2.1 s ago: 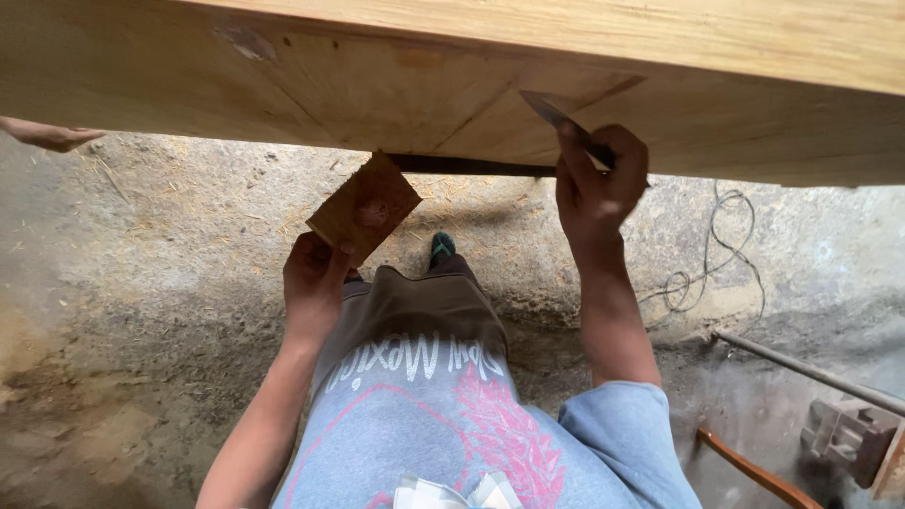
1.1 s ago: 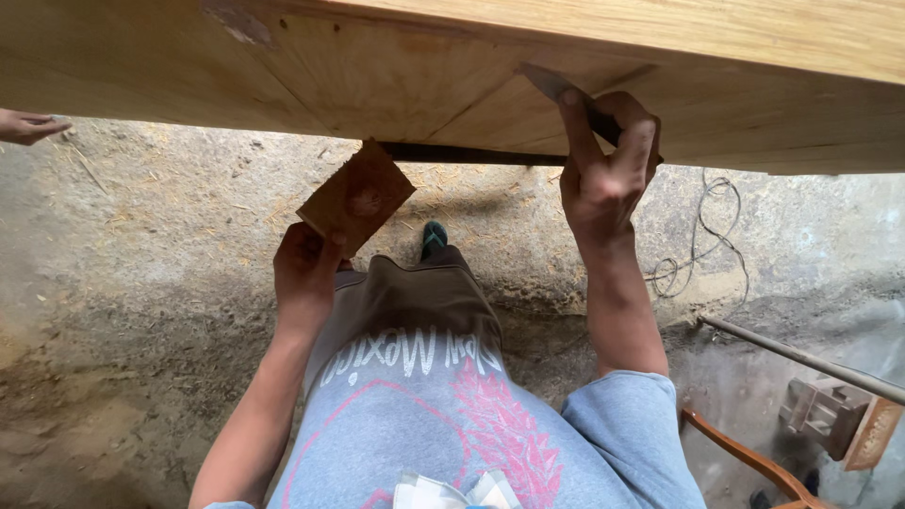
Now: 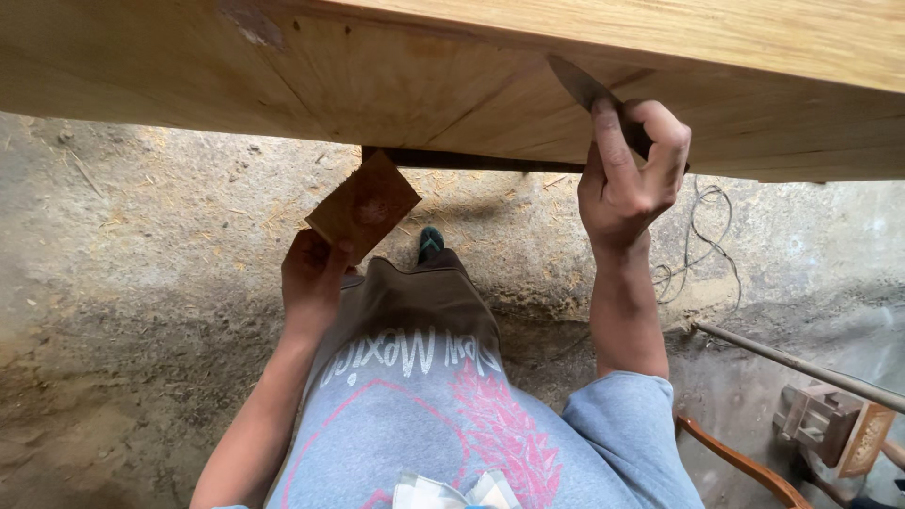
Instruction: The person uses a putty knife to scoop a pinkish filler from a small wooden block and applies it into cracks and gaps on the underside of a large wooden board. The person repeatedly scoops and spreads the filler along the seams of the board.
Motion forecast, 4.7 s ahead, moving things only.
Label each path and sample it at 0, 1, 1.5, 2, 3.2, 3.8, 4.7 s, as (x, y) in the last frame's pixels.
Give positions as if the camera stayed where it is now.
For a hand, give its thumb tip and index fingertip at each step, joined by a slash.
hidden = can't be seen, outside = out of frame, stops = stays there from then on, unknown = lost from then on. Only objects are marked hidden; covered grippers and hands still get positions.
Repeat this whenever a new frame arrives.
putty knife with dark handle: (611, 109) (571, 122) (609, 105) (571, 112) (556, 116) (523, 135) (431, 224)
right hand: (600, 117)/(599, 100) (572, 138)/(555, 107) (617, 123)/(618, 107) (594, 122)/(581, 109) (568, 130)/(560, 113) (535, 145)/(523, 124) (444, 238)/(430, 217)

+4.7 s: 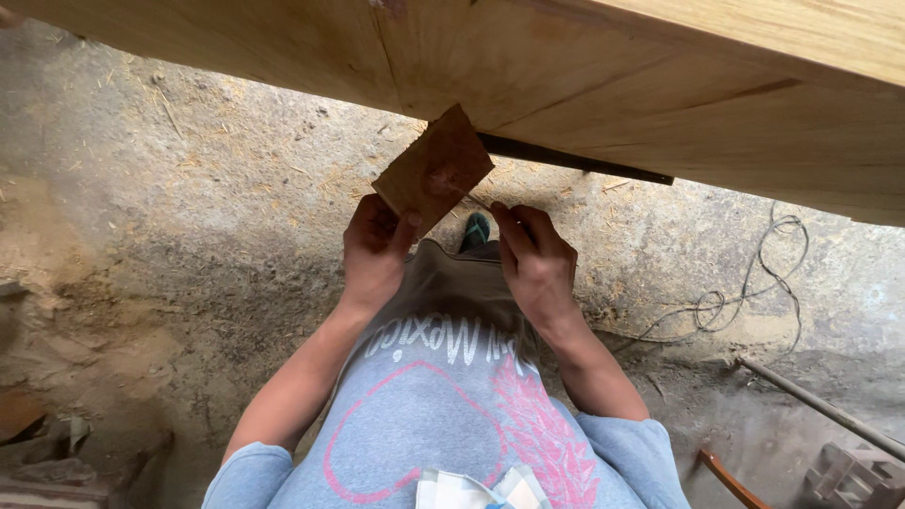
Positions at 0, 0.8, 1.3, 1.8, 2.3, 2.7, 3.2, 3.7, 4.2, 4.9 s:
small wooden block with pink filler: (433, 171) (428, 178) (414, 181) (427, 233) (409, 251) (385, 263) (392, 260) stops
putty knife with dark handle: (495, 213) (666, 123) (621, 151) (593, 153) (572, 139) (567, 126) (584, 132) (604, 140) (593, 135) (597, 136)
left hand: (413, 213)/(405, 211) (407, 212)/(399, 214) (393, 216)/(389, 220) (408, 262)/(408, 267) (389, 272)/(387, 279) (366, 283)/(367, 288) (371, 281)/(371, 287) stops
right hand: (505, 230)/(496, 207) (670, 145)/(675, 129) (621, 162)/(623, 150) (595, 163)/(595, 149) (572, 156)/(574, 142) (564, 135)/(568, 123) (574, 128)/(571, 123) (598, 149)/(596, 131) (586, 137)/(583, 125) (585, 135)/(583, 124)

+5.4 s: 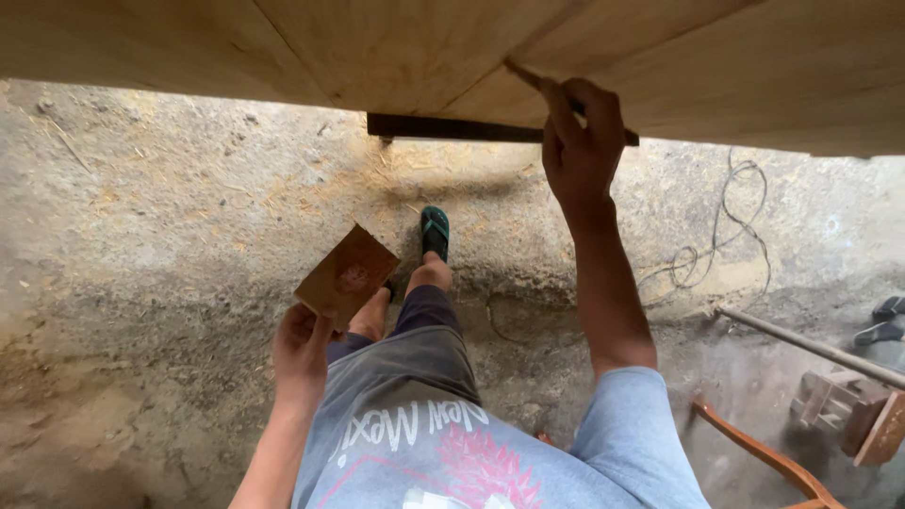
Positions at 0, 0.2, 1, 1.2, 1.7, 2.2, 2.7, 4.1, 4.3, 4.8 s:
small wooden block with pink filler: (348, 276) (345, 271) (358, 242) (369, 234) (347, 252) (348, 250) (358, 243) (342, 201) (345, 193) (345, 186)
putty knife with dark handle: (559, 95) (569, 84) (626, 89) (661, 61) (660, 15) (665, 16) (640, 48) (800, 5) outside outside
left hand: (325, 309)/(327, 310) (327, 306)/(329, 309) (351, 285)/(350, 288) (361, 276)/(360, 279) (344, 288)/(340, 287) (344, 290)/(344, 290) (350, 290)/(349, 287) (325, 247)/(325, 251) (328, 240)/(325, 243) (323, 232)/(322, 233)
right hand: (562, 104)/(552, 78) (562, 95)/(549, 70) (601, 94)/(580, 76) (616, 78)/(602, 67) (629, 47)/(616, 23) (627, 62)/(613, 35) (601, 74)/(584, 58) (787, 3)/outside outside (731, 7)/outside

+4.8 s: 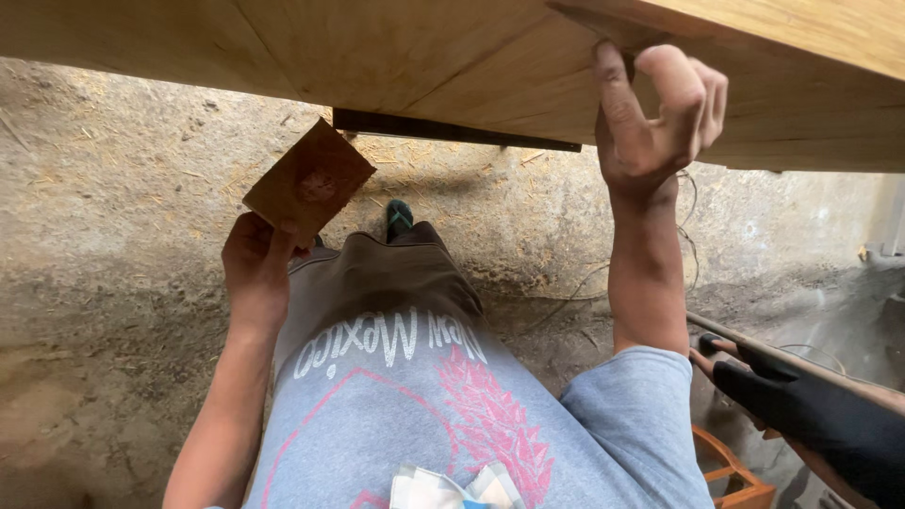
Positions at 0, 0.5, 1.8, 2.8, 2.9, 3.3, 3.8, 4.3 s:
putty knife with dark handle: (631, 47) (616, 78) (626, 67) (606, 74) (602, 77) (597, 77) (616, 63) (614, 63)
right hand: (613, 59)/(604, 51) (604, 84)/(598, 55) (596, 64)/(591, 49) (590, 87)/(581, 46) (586, 86)/(576, 46) (606, 81)/(593, 59) (617, 68)/(608, 59) (604, 59)/(596, 40)

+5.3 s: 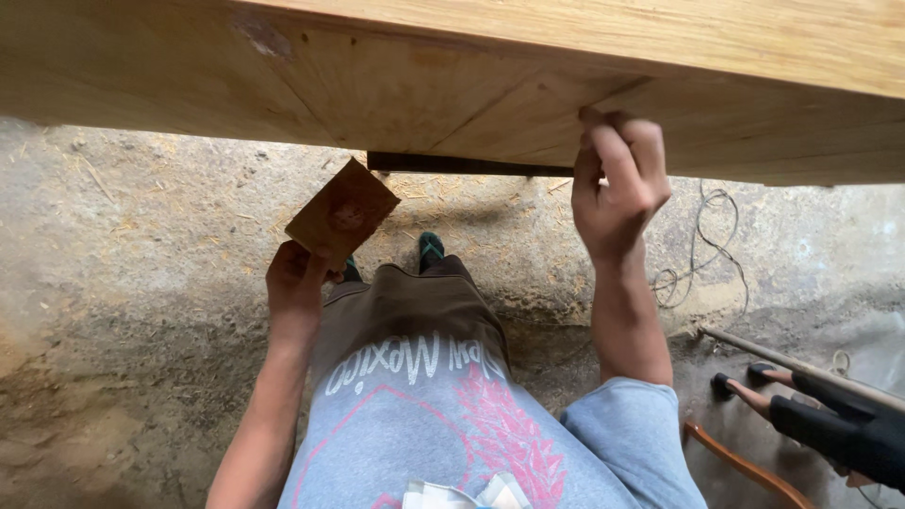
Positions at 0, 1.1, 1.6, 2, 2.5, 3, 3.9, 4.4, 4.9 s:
putty knife with dark handle: (600, 124) (421, 255) (589, 119) (595, 114) (616, 124) (604, 119) (611, 121) (580, 135) (565, 140)
left hand: (326, 247)/(327, 247) (343, 261)/(334, 255) (344, 260)/(336, 254) (337, 262)/(330, 258) (341, 260)/(335, 259) (337, 259)/(330, 259) stops
right hand: (585, 126)/(578, 121) (453, 252)/(437, 237) (587, 128)/(579, 110) (580, 116)/(573, 105) (601, 124)/(597, 104) (584, 126)/(572, 100) (597, 133)/(590, 100) (569, 142)/(560, 112) (553, 143)/(547, 117)

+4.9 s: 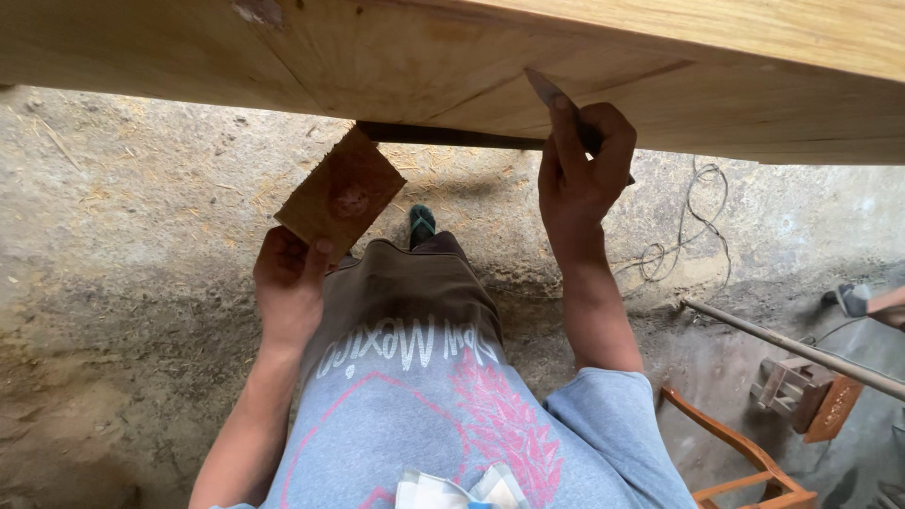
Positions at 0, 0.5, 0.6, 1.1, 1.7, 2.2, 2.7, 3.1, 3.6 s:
putty knife with dark handle: (575, 122) (565, 122) (562, 122) (553, 122) (554, 141) (624, 98) (603, 103) (617, 96) (607, 97)
right hand: (561, 123)/(559, 95) (551, 124)/(547, 96) (550, 125)/(545, 97) (542, 126)/(536, 100) (549, 140)/(539, 119) (616, 102)/(604, 78) (607, 104)/(597, 83) (615, 99)/(603, 75) (610, 103)/(598, 84)

